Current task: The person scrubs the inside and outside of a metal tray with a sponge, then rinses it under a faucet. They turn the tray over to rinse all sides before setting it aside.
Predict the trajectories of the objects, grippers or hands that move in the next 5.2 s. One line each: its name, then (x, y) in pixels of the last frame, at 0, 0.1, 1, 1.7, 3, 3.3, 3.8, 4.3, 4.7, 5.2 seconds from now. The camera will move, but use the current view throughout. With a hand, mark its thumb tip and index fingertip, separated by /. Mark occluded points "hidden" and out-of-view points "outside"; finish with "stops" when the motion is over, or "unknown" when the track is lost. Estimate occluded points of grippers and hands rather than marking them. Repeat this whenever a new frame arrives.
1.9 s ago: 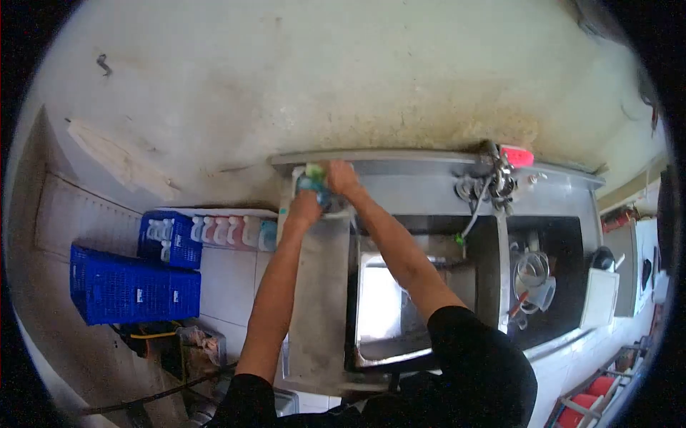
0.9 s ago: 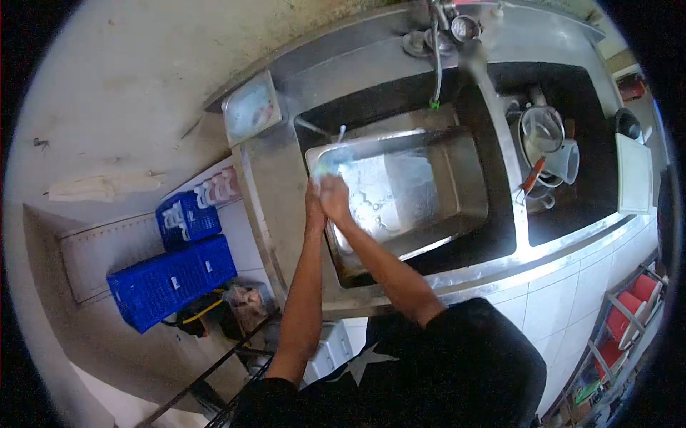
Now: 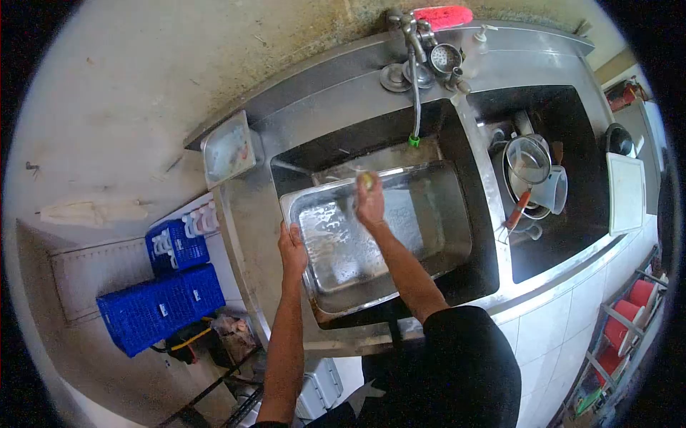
large metal tray: (375, 238) (370, 236) (373, 235) (366, 240) (369, 252) (366, 252) (364, 255) (365, 247) (361, 240) (360, 243)
yellow-green sponge: (367, 181) (406, 178) (320, 289) (316, 303) (319, 264) (320, 299) (343, 309) (368, 289) (342, 291) (312, 309)
right hand: (362, 191)/(366, 171) (386, 182)/(399, 172) (309, 299)/(312, 278) (316, 318)/(310, 300) (310, 268)/(320, 262) (322, 312)/(327, 296) (338, 311)/(337, 295) (367, 295)/(367, 288) (343, 300)/(344, 292) (321, 321)/(319, 300)

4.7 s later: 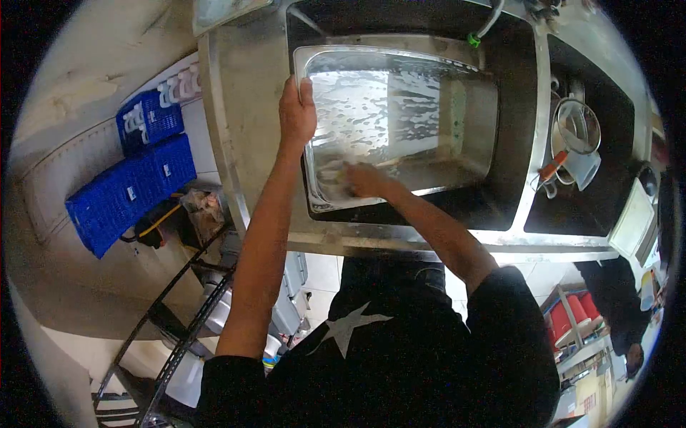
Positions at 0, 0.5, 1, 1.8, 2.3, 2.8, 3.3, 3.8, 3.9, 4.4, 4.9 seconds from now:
large metal tray: (394, 123) (394, 127) (392, 127) (398, 115) (397, 118) (390, 118) (383, 124) (398, 124) (403, 122) (410, 120) (399, 121)
yellow-green sponge: (341, 177) (307, 195) (334, 174) (345, 141) (408, 100) (451, 145) (445, 134) (431, 116) (426, 105) (431, 70) (446, 84)
right hand: (341, 187)/(343, 178) (315, 212)/(317, 185) (332, 176)/(340, 168) (354, 129)/(344, 112) (401, 116)/(400, 102) (455, 150)/(457, 144) (452, 146)/(455, 132) (421, 120)/(433, 111) (420, 112)/(432, 102) (423, 62)/(433, 68) (437, 88)/(444, 79)

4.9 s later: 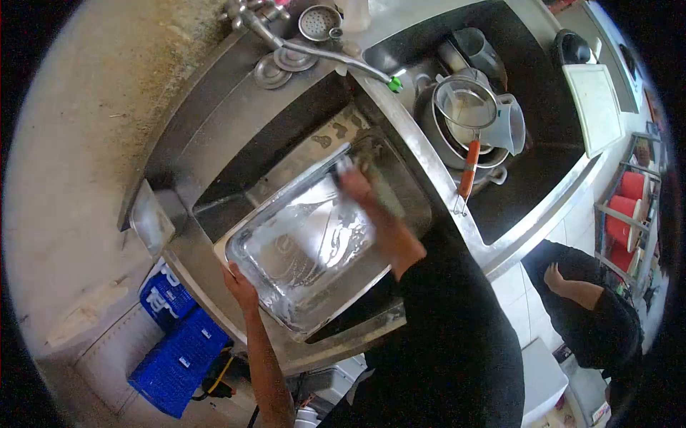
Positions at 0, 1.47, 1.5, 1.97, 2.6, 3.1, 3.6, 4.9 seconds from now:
large metal tray: (322, 238) (322, 245) (324, 249) (309, 253) (298, 267) (293, 267) (305, 259) (304, 250)
yellow-green sponge: (345, 168) (346, 290) (343, 291) (406, 173) (405, 226) (325, 250) (242, 242) (378, 138)
right hand: (341, 177)/(340, 165) (356, 291)/(363, 286) (352, 295)/(359, 290) (402, 183)/(398, 172) (400, 224)/(400, 215) (327, 256)/(331, 252) (235, 240)/(233, 241) (374, 160)/(375, 143)

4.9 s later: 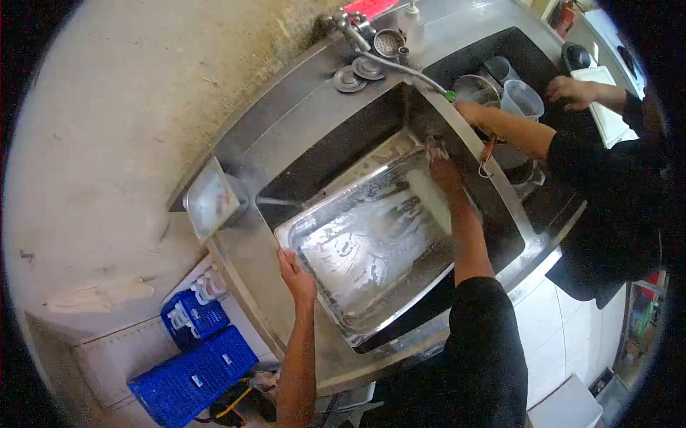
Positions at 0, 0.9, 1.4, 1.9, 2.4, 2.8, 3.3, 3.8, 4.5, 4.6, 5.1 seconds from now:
large metal tray: (373, 238) (367, 258) (324, 285) (319, 322) (344, 323) (312, 318) (369, 309) (335, 303) (305, 326) (307, 312) (333, 293)
yellow-green sponge: (434, 148) (463, 267) (404, 191) (369, 235) (435, 256) (333, 282) (343, 316) (307, 341) (333, 253) (336, 233) (351, 241)
left hand: (289, 253)/(286, 246) (297, 269)/(291, 256) (323, 324)/(317, 306) (328, 356)/(332, 354) (343, 350)/(348, 346) (357, 350)/(360, 353) (304, 342)/(302, 327) (266, 298)/(261, 291) (241, 306)/(239, 298) (237, 305)/(235, 296) (240, 305)/(244, 300)
right hand: (431, 167)/(432, 154) (459, 258)/(465, 255) (407, 185)/(407, 171) (373, 251)/(363, 237) (426, 256)/(427, 241) (325, 290)/(324, 263) (357, 343)/(348, 326) (318, 361)/(328, 343) (327, 265)/(326, 255) (325, 242)/(327, 239) (340, 268)/(343, 261)

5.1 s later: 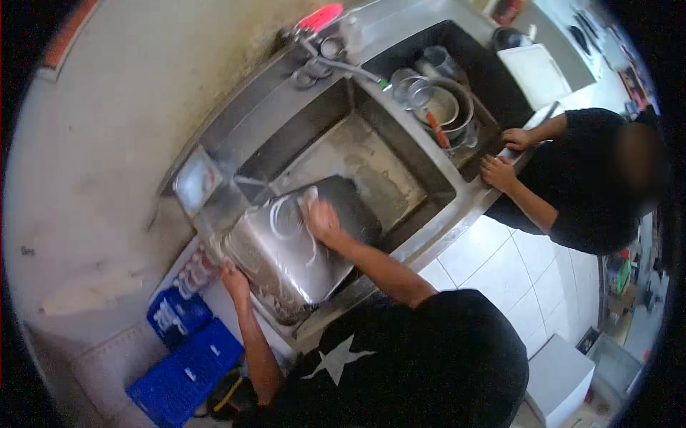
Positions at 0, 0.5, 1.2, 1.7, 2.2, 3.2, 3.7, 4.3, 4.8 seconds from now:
yellow-green sponge: (310, 200) (339, 175) (282, 215) (288, 211) (372, 213) (285, 190) (287, 193) (353, 165) (369, 243)
left hand: (227, 262)/(229, 261) (223, 259)/(233, 262) (219, 252)/(231, 255) (231, 259)/(237, 259) (235, 257)/(240, 256) (240, 259)/(241, 255) (241, 264)/(241, 261) (241, 263)/(241, 266) (233, 261)/(236, 267)
right hand: (303, 222)/(305, 217) (325, 188)/(328, 190) (280, 236)/(284, 219) (287, 231)/(292, 228) (361, 215)/(367, 215) (286, 197)/(289, 186) (285, 201)/(286, 198) (356, 178)/(360, 178) (363, 242)/(367, 229)

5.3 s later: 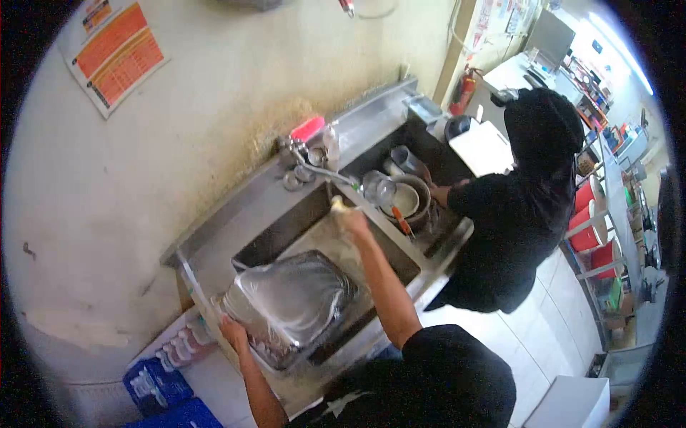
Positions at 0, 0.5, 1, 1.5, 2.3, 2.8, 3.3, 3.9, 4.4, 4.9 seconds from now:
large metal tray: (289, 305) (289, 296) (289, 300) (296, 297) (305, 291) (303, 290) (301, 289) (301, 293) (304, 288) (306, 284)
yellow-green sponge: (340, 207) (424, 105) (416, 107) (416, 107) hidden hidden hidden hidden hidden hidden
faucet spout with green nozzle: (329, 174) (329, 174) (329, 174) (329, 174) (322, 174) (317, 185) (317, 178) (317, 178) (317, 178) (312, 174)
left hand: (227, 320)/(226, 318) (229, 312)/(226, 312) (230, 314)/(232, 316) (242, 308)/(237, 318) (253, 305)/(245, 308) (250, 300)/(247, 308) (252, 300)/(248, 308) (252, 304)/(249, 310) (255, 298)/(249, 306) (256, 290)/(248, 304)
right hand: (338, 214)/(345, 217) (424, 99)/(429, 102) (324, 163)/(322, 167) (337, 220)/(334, 221) (340, 185)/(346, 183) (333, 199)/(332, 207) (339, 209)/(334, 209) (346, 206)/(340, 204) (340, 206)/(336, 206) (325, 193)/(330, 188)

